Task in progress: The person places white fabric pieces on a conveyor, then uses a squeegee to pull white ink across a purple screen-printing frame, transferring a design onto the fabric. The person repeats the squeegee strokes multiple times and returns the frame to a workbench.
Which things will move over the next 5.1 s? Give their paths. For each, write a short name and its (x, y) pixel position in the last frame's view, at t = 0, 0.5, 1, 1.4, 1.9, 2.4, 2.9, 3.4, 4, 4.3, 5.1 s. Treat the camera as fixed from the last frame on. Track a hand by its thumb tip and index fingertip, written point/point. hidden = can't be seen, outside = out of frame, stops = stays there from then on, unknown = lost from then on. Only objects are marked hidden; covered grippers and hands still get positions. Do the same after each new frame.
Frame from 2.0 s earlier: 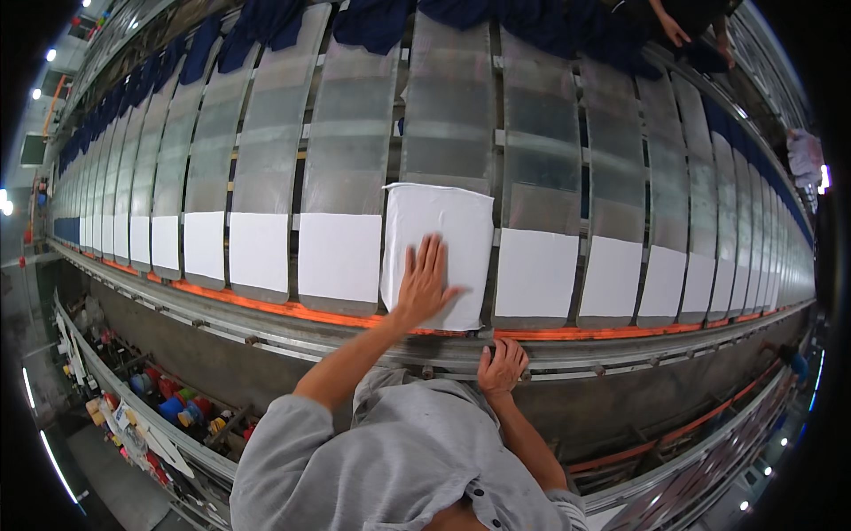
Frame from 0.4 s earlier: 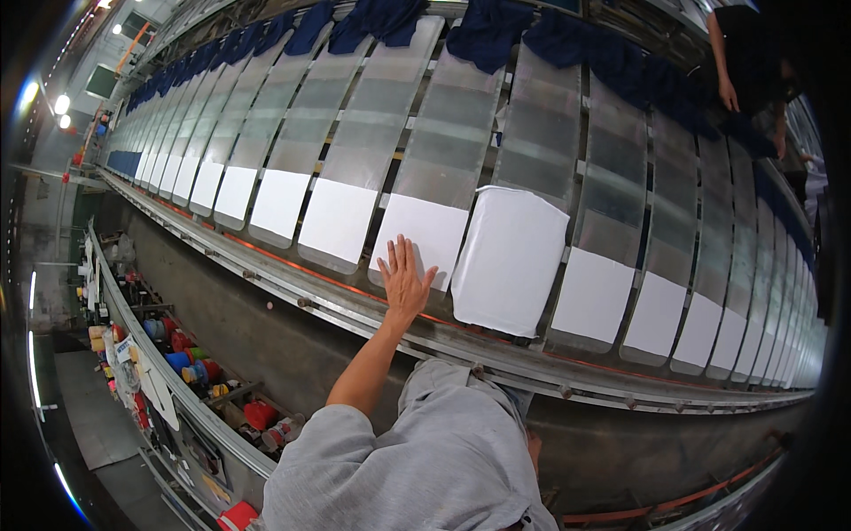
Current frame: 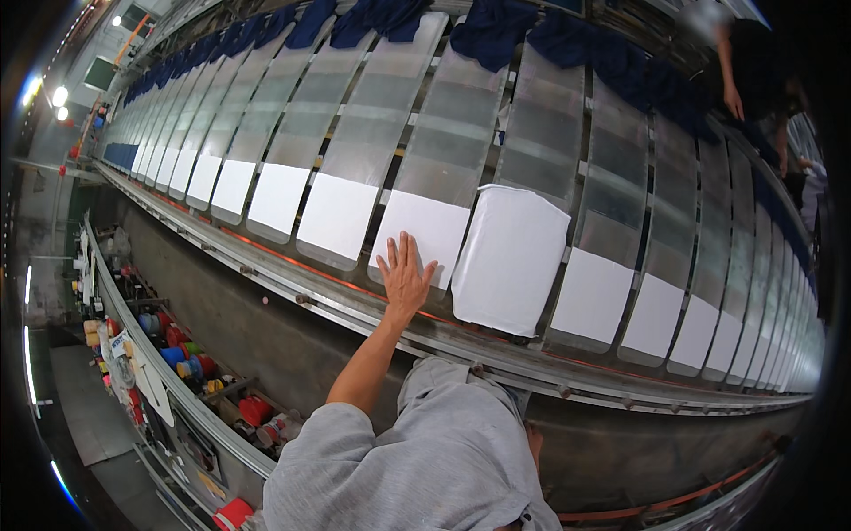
left hand: (435, 263)/(408, 237) (428, 260)/(406, 235) (574, 340)/(582, 302) (572, 334)/(577, 297) (620, 349)/(630, 315) (621, 350)/(634, 317) (579, 389)/(591, 353) (385, 417)/(365, 390) (352, 445)/(362, 450) (327, 407)/(337, 408) (179, 310)/(186, 314)
right hand: (524, 422)/(523, 430) (528, 420)/(526, 424) (534, 441)/(529, 442) (543, 446)/(537, 446) (570, 432)/(563, 430) (524, 448)/(517, 448) (550, 410)/(542, 418) (472, 383)/(482, 377) (303, 316)/(316, 312) (213, 304)/(220, 301) (208, 250)/(215, 246)

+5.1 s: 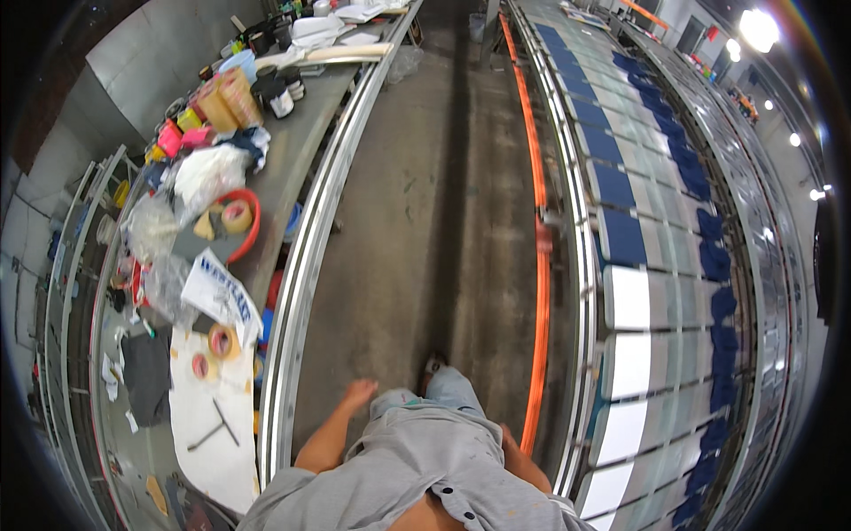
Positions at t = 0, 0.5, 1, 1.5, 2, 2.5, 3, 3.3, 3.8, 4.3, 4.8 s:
left hand: (383, 386)/(378, 388) (393, 289)/(394, 299) (432, 117)/(430, 125) (446, 90)/(437, 98) (464, 30)/(463, 36) (465, 9)/(465, 16) outside outside outside/(445, 2) (469, 3)/(471, 6) (473, 8)/(475, 11)
right hand: (487, 426)/(492, 429) (503, 213)/(503, 220) (512, 183)/(515, 197) (494, 63)/(493, 68) (496, 79)/(499, 85) (473, 8)/(473, 11) (451, 3)/(452, 7) (440, 4)/(440, 8) outside stops

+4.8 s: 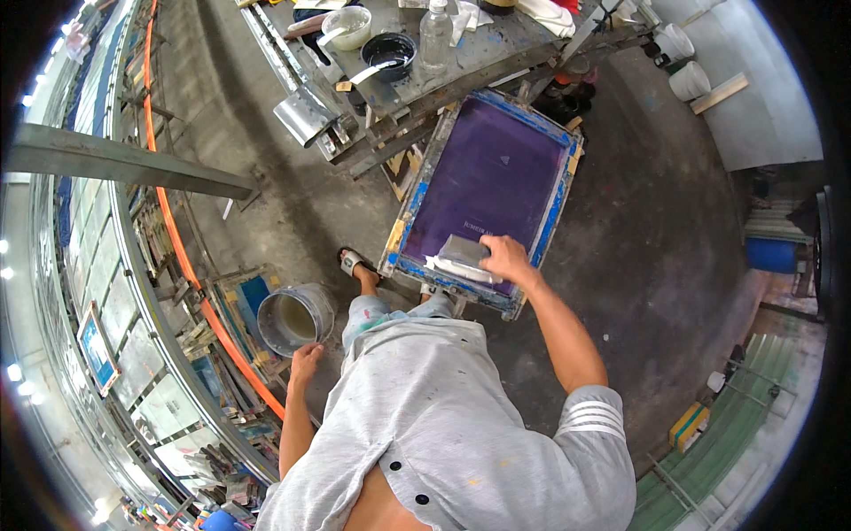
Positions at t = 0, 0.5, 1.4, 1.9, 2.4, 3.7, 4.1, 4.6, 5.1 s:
purple screen-printing frame: (485, 199) (485, 199) (485, 199) (485, 199) (485, 199) (635, 190) outside outside outside
metal squeegee with white blade: (465, 259) (469, 263) (497, 244) (511, 273) (482, 251) (181, 135) (143, 90) (85, 49) (114, 11)
left hand: (322, 348)/(322, 347) (332, 363)/(333, 364) (331, 335)/(333, 334) (345, 322)/(343, 318) (431, 310)/(425, 273) (181, 139)/(203, 123) (139, 93)/(159, 78) (86, 66)/(97, 57) (124, 18)/(126, 15)
right hand: (481, 267)/(481, 250) (493, 266)/(489, 255) (511, 249)/(506, 233) (509, 282)/(519, 266) (484, 267)/(479, 254) (534, 218)/(527, 220) outside unknown

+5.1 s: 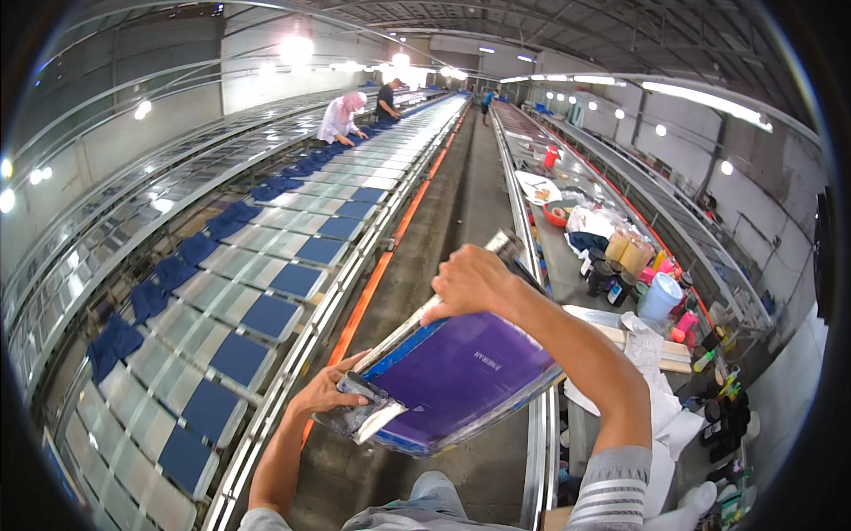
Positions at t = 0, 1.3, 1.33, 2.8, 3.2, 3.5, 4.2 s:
purple screen-printing frame: (452, 365) (455, 215) (457, 214) (482, 137) (487, 125) (486, 123) (487, 115)
metal squeegee with white blade: (363, 409) (434, 212) (435, 211) (455, 130) (460, 120) (463, 119) (471, 114)
left hand: (364, 407)/(371, 371) (427, 201)/(430, 205) (428, 200)/(430, 204) (448, 125)/(452, 128) (454, 116)/(459, 117) (457, 114)/(459, 117) (465, 111)/(470, 112)
right hand: (422, 329)/(458, 294) (496, 211)/(492, 223) (494, 209)/(492, 222) (501, 138)/(499, 143) (503, 124)/(501, 127) (502, 120)/(501, 124) (501, 112)/(499, 115)

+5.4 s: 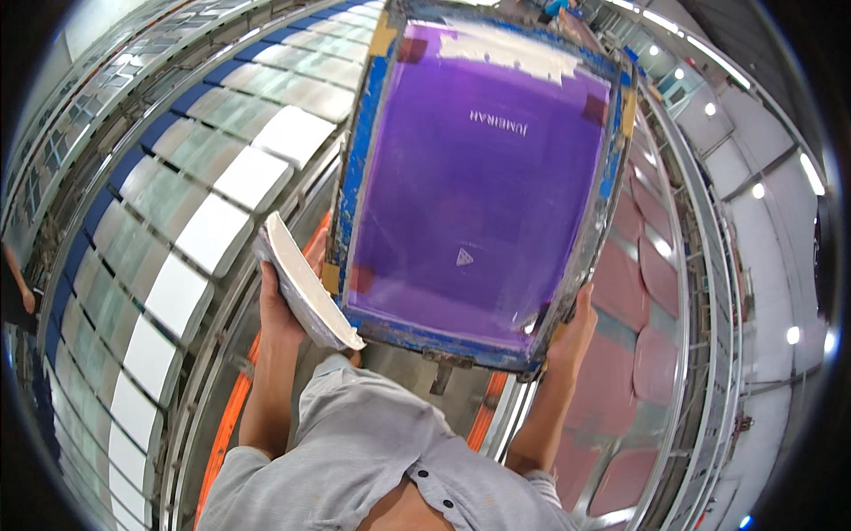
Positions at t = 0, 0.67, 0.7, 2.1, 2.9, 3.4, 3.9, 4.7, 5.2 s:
purple screen-printing frame: (479, 192) (481, 86) (477, 80) (278, 147) (280, 150) (274, 127) (274, 127) (291, 155) (283, 160)
metal squeegee with white blade: (306, 285) (401, 138) (406, 134) (281, 197) (279, 176) (312, 134) (310, 140) (311, 128) (300, 127)
left hand: (259, 255)/(311, 236) (370, 119)/(393, 124) (379, 117)/(398, 123) (258, 202)/(264, 205) (269, 172)/(268, 183) (304, 148)/(301, 143) (305, 159)/(300, 152) (306, 147)/(297, 137) (290, 144)/(290, 139)
right hand: (592, 285)/(569, 288) (564, 138)/(548, 146) (564, 131)/(549, 138) (331, 116)/(334, 107) (328, 120)/(332, 107) (324, 124)/(318, 124) (327, 125)/(314, 126) (322, 98)/(321, 93) (314, 116)/(304, 114)

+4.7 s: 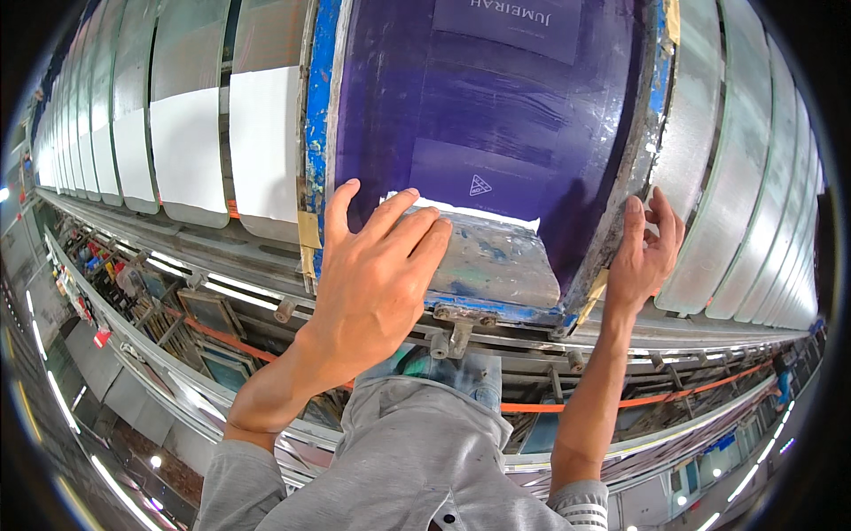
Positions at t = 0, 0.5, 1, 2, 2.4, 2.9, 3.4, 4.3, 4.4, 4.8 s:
purple screen-printing frame: (485, 126) (488, 94) (488, 94) (488, 94) (488, 94) (483, 92) (501, 105) (344, 81) (340, 81) (286, 86)
metal squeegee with white blade: (479, 256) (477, 222) (464, 258) (465, 255) (468, 224) (489, 184) (470, 269) (327, 218) (331, 220) (328, 200)
left hand: (405, 269)/(437, 225) (404, 218)/(435, 197) (407, 253)/(439, 233) (408, 251)/(438, 232) (408, 206)/(430, 182) (428, 186)/(458, 163) (420, 282)/(446, 257) (287, 220)/(297, 215) (294, 224)/(304, 215) (281, 209)/(294, 200)
right hand: (635, 203)/(653, 189) (528, 251)/(533, 219) (518, 280)/(511, 248) (494, 274)/(505, 246) (285, 150)/outside (604, 159)/(642, 144) (630, 168)/(662, 155) (492, 122)/(526, 107) (494, 119)/(530, 103) (355, 149)/(396, 90)

